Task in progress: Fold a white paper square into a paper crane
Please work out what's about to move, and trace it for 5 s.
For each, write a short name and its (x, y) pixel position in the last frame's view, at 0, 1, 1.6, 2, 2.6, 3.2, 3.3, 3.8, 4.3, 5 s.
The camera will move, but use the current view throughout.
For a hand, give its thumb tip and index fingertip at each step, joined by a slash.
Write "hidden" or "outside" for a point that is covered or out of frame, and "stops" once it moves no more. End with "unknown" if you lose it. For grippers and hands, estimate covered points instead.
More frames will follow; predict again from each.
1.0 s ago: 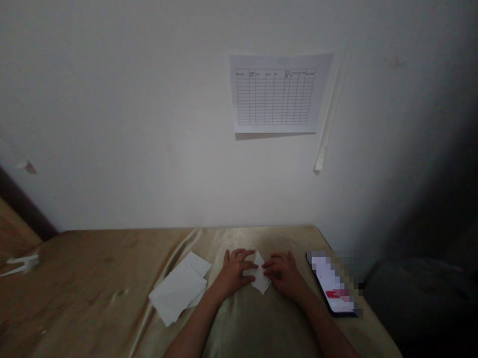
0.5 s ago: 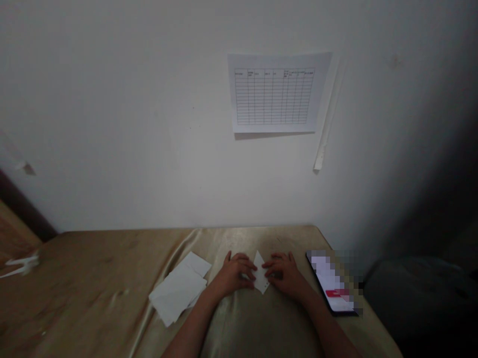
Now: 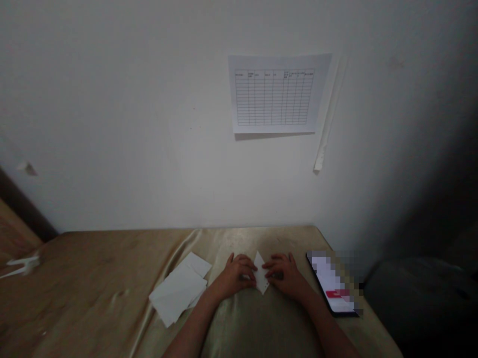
left hand: (256, 288)/(256, 285) (257, 285)/(257, 268) (253, 272)/(256, 270) (255, 269)/(256, 266) (256, 269)/(255, 264) (253, 271)/(256, 260) stops
right hand: (270, 281)/(267, 280) (269, 275)/(264, 273) (267, 270)/(262, 267) (264, 266)/(265, 266) (262, 266)/(266, 263) (268, 268)/(266, 261) (268, 269)/(266, 262) (262, 266)/(266, 262) (267, 268)/(267, 263) (265, 271)/(266, 266)

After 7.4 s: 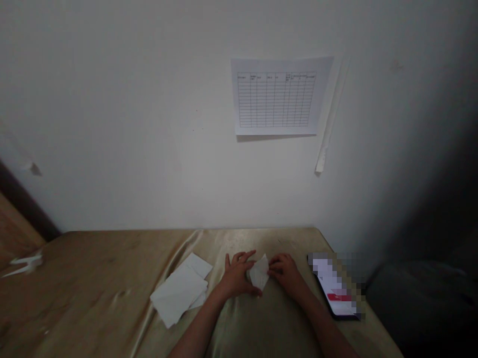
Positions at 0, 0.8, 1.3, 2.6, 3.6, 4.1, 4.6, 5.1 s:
left hand: (261, 295)/(260, 265) (261, 268)/(256, 275) (260, 263)/(261, 264) (260, 267)/(258, 263) (259, 262)/(259, 260) (260, 265)/(260, 261) (261, 265)/(259, 263) (258, 262)/(258, 260)

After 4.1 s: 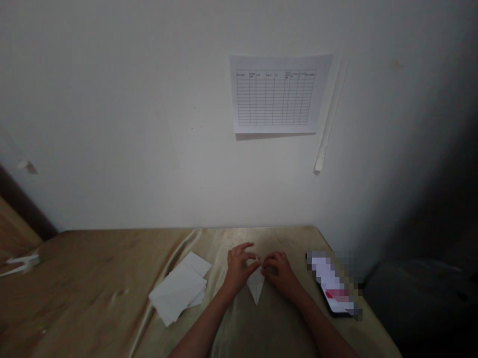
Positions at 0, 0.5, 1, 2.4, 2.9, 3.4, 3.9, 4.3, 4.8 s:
folded white origami paper: (256, 280) (255, 279) (255, 276) (252, 278) (254, 278) (253, 277) (260, 270) stops
left hand: (259, 263)/(258, 260) (259, 263)/(258, 262) (256, 261)/(257, 259) (255, 257)/(255, 258) (257, 258)/(258, 258) (257, 258)/(257, 257) (250, 261)/(254, 260) (249, 268)/(254, 264) (250, 269)/(254, 264)
right hand: (263, 271)/(262, 271) (262, 268)/(261, 268) (265, 270)/(262, 271) (264, 274)/(260, 275) (262, 268)/(260, 267) (264, 273)/(261, 273) (272, 266)/(269, 267) (270, 268)/(269, 267) (264, 285)/(267, 267)

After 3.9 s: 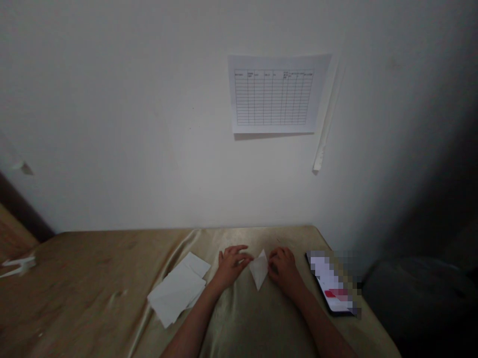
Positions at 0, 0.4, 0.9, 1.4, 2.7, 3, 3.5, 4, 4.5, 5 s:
left hand: (249, 261)/(253, 260) (248, 268)/(253, 264) (249, 269)/(253, 264) (247, 270)/(253, 266) (254, 271)/(253, 270) (254, 271)/(252, 272) (254, 272)/(252, 272) (254, 272)/(251, 271) (253, 271)/(251, 271) (253, 268)/(253, 268)
right hand: (271, 266)/(268, 266) (269, 268)/(268, 267) (263, 285)/(267, 267) (267, 272)/(266, 266) (265, 270)/(264, 269) (265, 270)/(264, 269) (255, 279)/(262, 266) (257, 293)/(262, 266) (260, 301)/(262, 266) (265, 269)/(265, 268)

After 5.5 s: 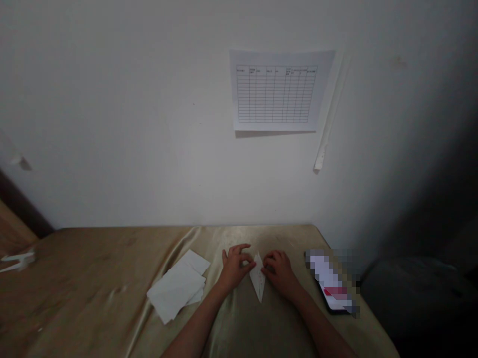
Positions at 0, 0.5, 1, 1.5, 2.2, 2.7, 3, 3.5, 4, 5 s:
left hand: (254, 264)/(254, 265) (253, 262)/(254, 262) (254, 260)/(255, 259) (252, 263)/(255, 254) (252, 271)/(252, 270) (255, 273)/(253, 268) (255, 273)/(253, 269) (251, 274)/(254, 268) (249, 274)/(253, 268) (254, 302)/(254, 269)
right hand: (264, 270)/(263, 269) (263, 273)/(261, 271) (262, 270)/(261, 269) (264, 267)/(263, 268) (264, 270)/(262, 268) (260, 271)/(261, 267) (261, 272)/(261, 267) (265, 273)/(261, 268) (268, 274)/(261, 268) (261, 302)/(261, 269)

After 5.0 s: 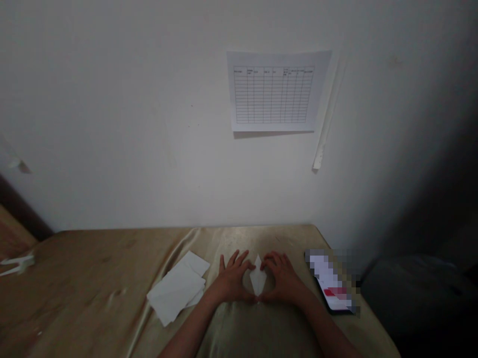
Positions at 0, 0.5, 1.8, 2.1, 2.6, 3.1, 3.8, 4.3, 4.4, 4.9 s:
left hand: (255, 303)/(254, 270) (252, 278)/(254, 270) (252, 274)/(257, 255) (251, 275)/(255, 256) (251, 276)/(254, 268) (251, 275)/(257, 258) (252, 273)/(256, 268) (255, 299)/(257, 267) (255, 304)/(257, 266) (254, 303)/(253, 264)
right hand: (262, 303)/(261, 270) (266, 273)/(263, 271) (267, 274)/(258, 256) (268, 274)/(263, 258) (266, 273)/(263, 268) (266, 275)/(259, 257) (265, 274)/(261, 271) (264, 291)/(262, 269) (263, 294)/(261, 268) (261, 304)/(261, 267)

